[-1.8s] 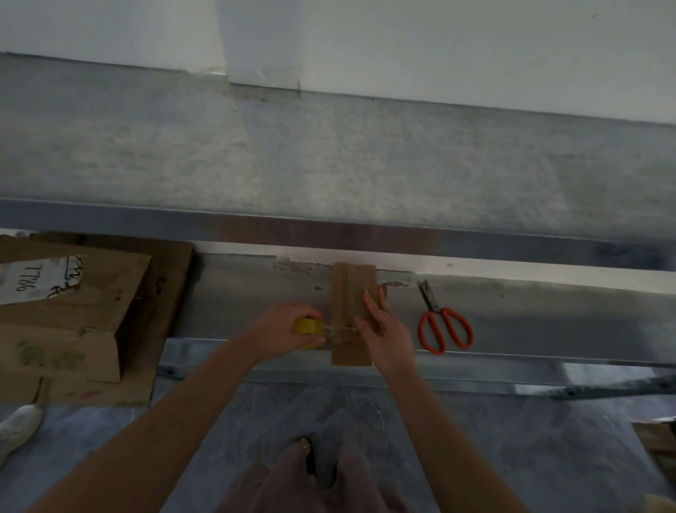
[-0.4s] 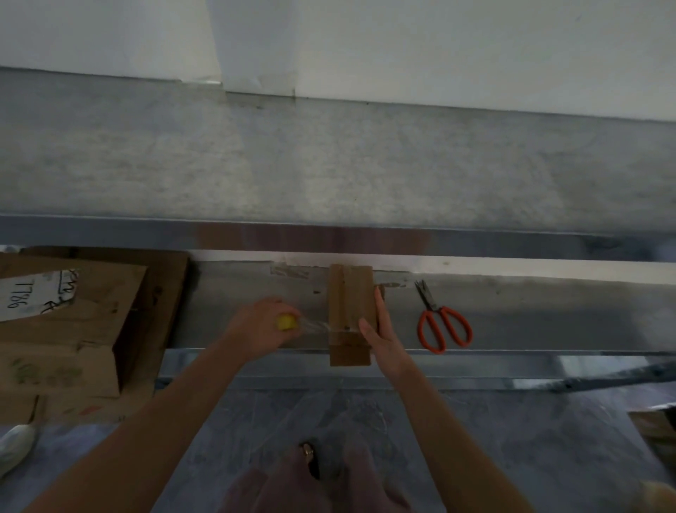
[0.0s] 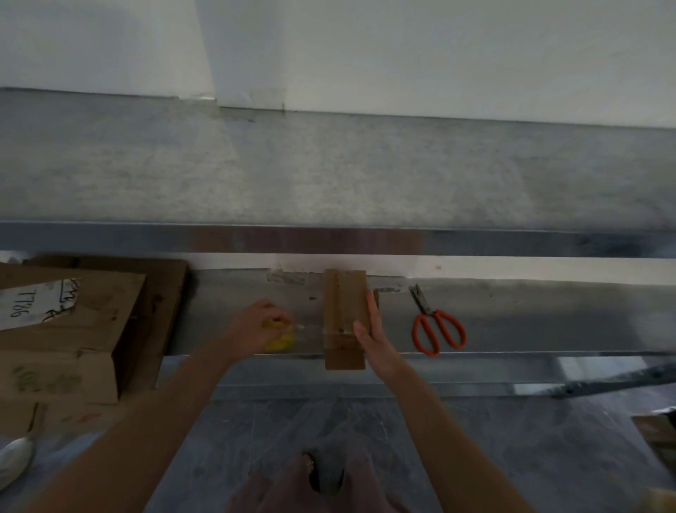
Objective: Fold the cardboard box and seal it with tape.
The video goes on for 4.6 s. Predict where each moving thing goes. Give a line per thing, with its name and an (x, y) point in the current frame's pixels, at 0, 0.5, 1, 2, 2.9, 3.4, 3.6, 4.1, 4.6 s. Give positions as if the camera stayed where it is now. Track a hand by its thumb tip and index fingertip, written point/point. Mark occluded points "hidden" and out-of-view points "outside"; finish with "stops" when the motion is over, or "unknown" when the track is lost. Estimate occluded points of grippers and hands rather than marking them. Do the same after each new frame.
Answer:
yellow tape roll: (277, 336) (283, 341) (278, 349) (264, 355) (273, 346) (271, 344) (277, 344) (283, 340) (290, 340)
red-handled scissors: (433, 323) (433, 323) (437, 323) (306, 416) (317, 401) (326, 408) (362, 407) (421, 332) (417, 326)
left hand: (292, 330)/(293, 325) (298, 329)/(301, 327) (296, 334)/(297, 333) (283, 340)/(286, 342) (290, 334)/(292, 336) (288, 331)/(289, 335) (290, 331)/(293, 335) (294, 329)/(297, 332) (300, 328)/(304, 331)
right hand: (351, 323)/(368, 290) (422, 336)/(430, 310) (438, 326)/(449, 329) (308, 402)/(305, 421) (316, 405)/(317, 415) (318, 412)/(345, 408) (359, 413)/(384, 403) (414, 343)/(436, 336) (366, 321)/(365, 300)

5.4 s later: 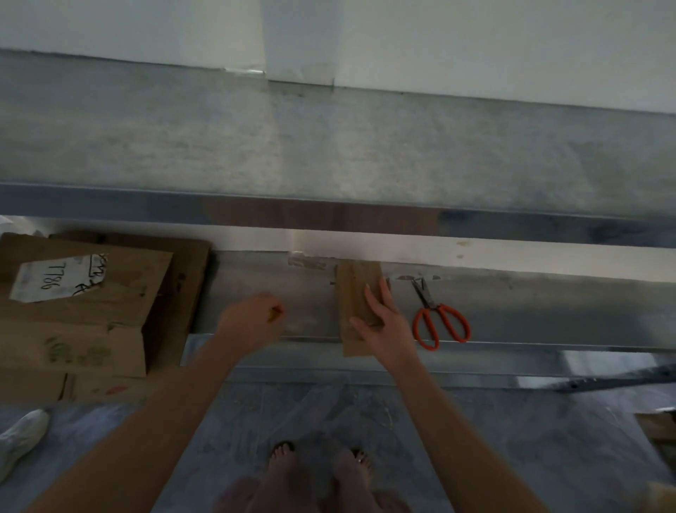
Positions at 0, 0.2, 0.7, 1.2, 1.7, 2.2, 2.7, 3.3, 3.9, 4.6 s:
yellow tape roll: (271, 315) (255, 309) (247, 299) stops
left hand: (284, 311)/(286, 313) (268, 296)/(271, 296) (276, 317)/(277, 314) (280, 325)/(280, 308) (305, 324)/(308, 313) (346, 331)/(345, 301) (344, 314)/(330, 304) (359, 319)/(354, 289) (358, 328)/(373, 299) (363, 325)/(377, 298)
right hand: (350, 319)/(365, 286) (351, 320)/(365, 287) (349, 319)/(363, 286) (349, 318)/(363, 284) (350, 337)/(372, 279) (378, 337)/(386, 295) (388, 339)/(391, 293) (376, 320)/(387, 285) (396, 326)/(389, 286) (387, 319)/(387, 287)

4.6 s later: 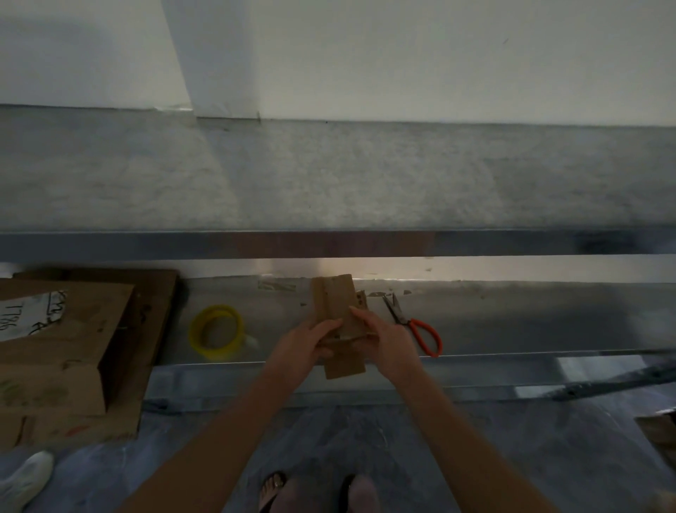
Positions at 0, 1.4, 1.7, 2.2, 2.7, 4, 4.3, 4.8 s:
small cardboard box: (339, 320) (328, 331) stops
yellow tape roll: (218, 331) (218, 331) (218, 331) (218, 331) (217, 332) (272, 385) (270, 360) (275, 359)
left hand: (329, 347)/(342, 318) (334, 370)/(298, 330) (314, 357)/(302, 332) (217, 376)/(218, 344) (207, 358)/(223, 331) (287, 390)/(279, 366) (283, 371)/(272, 350) (293, 359)/(280, 342)
right hand: (353, 339)/(351, 306) (326, 349)/(356, 324) (326, 346)/(346, 312) (252, 370)/(260, 329) (250, 345)/(262, 337) (361, 362)/(361, 373) (374, 348)/(374, 355) (370, 347)/(373, 353)

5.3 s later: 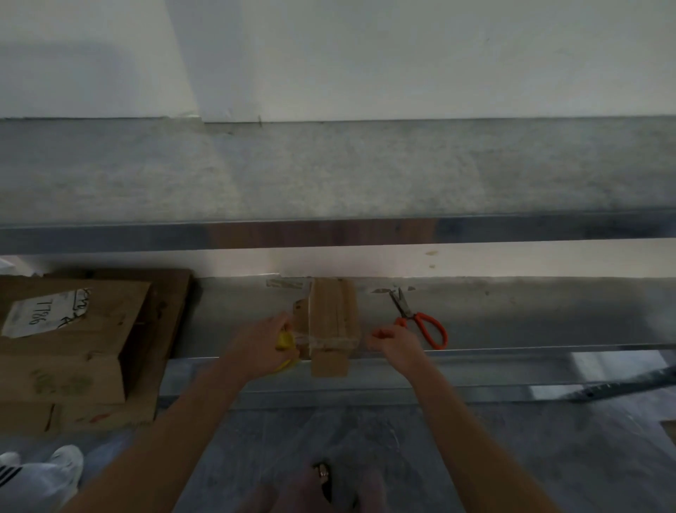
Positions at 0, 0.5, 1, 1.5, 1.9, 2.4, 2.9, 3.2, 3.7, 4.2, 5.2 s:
small cardboard box: (331, 323) (319, 317) (313, 320) (308, 319) (305, 319) (306, 320) (311, 317) stops
yellow tape roll: (283, 350) (275, 348) (262, 329) (252, 325) (245, 333) (236, 337) (247, 337) (254, 346) (256, 347) (232, 343) (230, 338)
red-handled scissors: (416, 320) (416, 320) (416, 320) (416, 320) (416, 320) (416, 320) (416, 320) (410, 322) (409, 344) (293, 394) (265, 403)
left hand: (299, 348)/(289, 328) (297, 347)/(300, 304) (273, 336)/(276, 315) (259, 328)/(260, 317) (266, 325)/(264, 316) (255, 326)/(257, 323) (262, 325)/(262, 321) (268, 323)/(270, 327) (267, 327)/(272, 330) (255, 323)/(256, 325) (255, 316)/(256, 319)
right hand: (366, 340)/(367, 344) (341, 338)/(352, 331) (316, 333)/(318, 305) (317, 340)/(308, 307) (297, 333)/(304, 309) (305, 330)/(307, 309) (370, 333)/(376, 305) (409, 340)/(417, 323) (420, 359)/(423, 346) (281, 415)/(304, 396) (256, 398)/(261, 408)

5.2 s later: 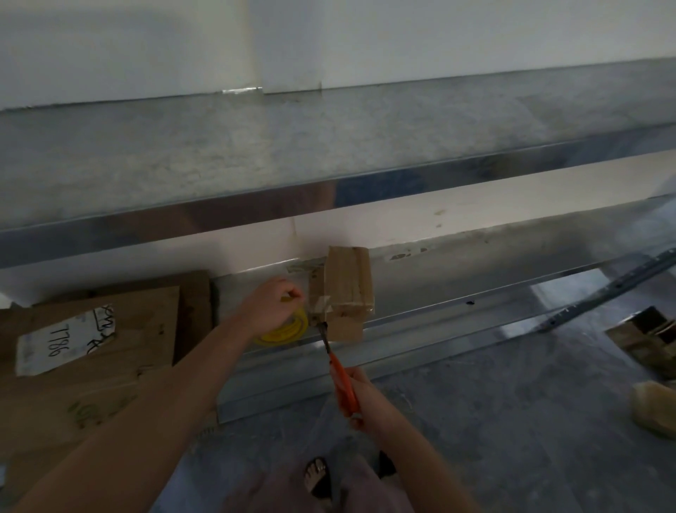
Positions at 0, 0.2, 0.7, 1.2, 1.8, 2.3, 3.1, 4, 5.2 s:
yellow tape roll: (282, 323) (284, 323) (286, 325) (286, 322) (282, 327) (290, 328) (285, 332) hidden (257, 321)
red-handled scissors: (338, 372) (338, 365) (338, 362) (338, 359) (418, 360) (414, 283) stops
left hand: (302, 297)/(304, 299) (305, 298)/(305, 301) (310, 300)/(310, 303) (310, 301)/(310, 305) (302, 306)/(306, 308) (309, 302)/(311, 303) (305, 308)/(308, 309) (292, 301)/(293, 302) (285, 336)/(292, 333)
right hand: (329, 370)/(333, 379) (330, 363)/(331, 372) (340, 371)/(333, 368) (338, 359)/(340, 368) (413, 363)/(428, 352) (411, 291)/(431, 286) (351, 314)/(361, 285) (322, 316)/(346, 287) (338, 316)/(357, 281)

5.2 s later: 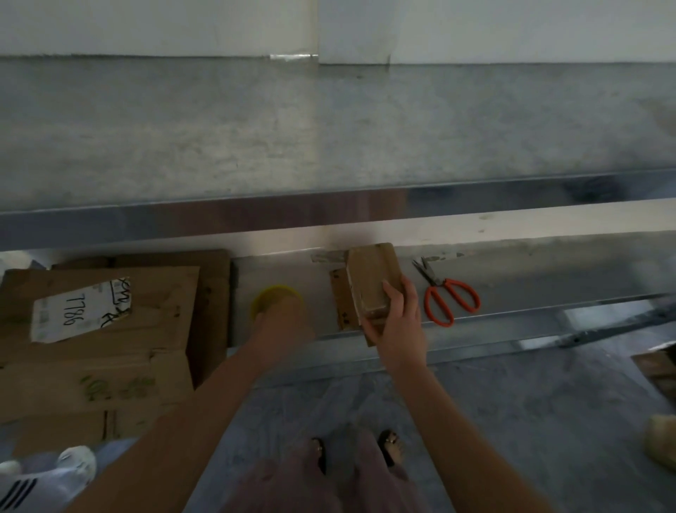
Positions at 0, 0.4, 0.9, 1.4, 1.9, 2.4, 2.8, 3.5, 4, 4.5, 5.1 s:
small cardboard box: (369, 290) (374, 288) (368, 288) (366, 290) (367, 289) (367, 288) (365, 288) (375, 270) (391, 272) (451, 256) outside
left hand: (303, 331)/(310, 328) (324, 338)/(316, 300) (392, 330)/(351, 292) (374, 308)/(370, 284) (365, 311)/(372, 283) (364, 304)/(369, 279) (372, 291)/(353, 258) (394, 290)/(361, 284) (411, 305)/(388, 278) (398, 312)/(388, 270) (659, 319)/(654, 282)
right hand: (362, 318)/(387, 284) (361, 335)/(394, 279) (390, 327)/(404, 284) (388, 303)/(393, 277) (398, 308)/(393, 280) (391, 303)/(392, 274) (394, 291)/(400, 300) (395, 294)/(445, 269) (409, 303)/(440, 274) (454, 316)/(503, 275) outside

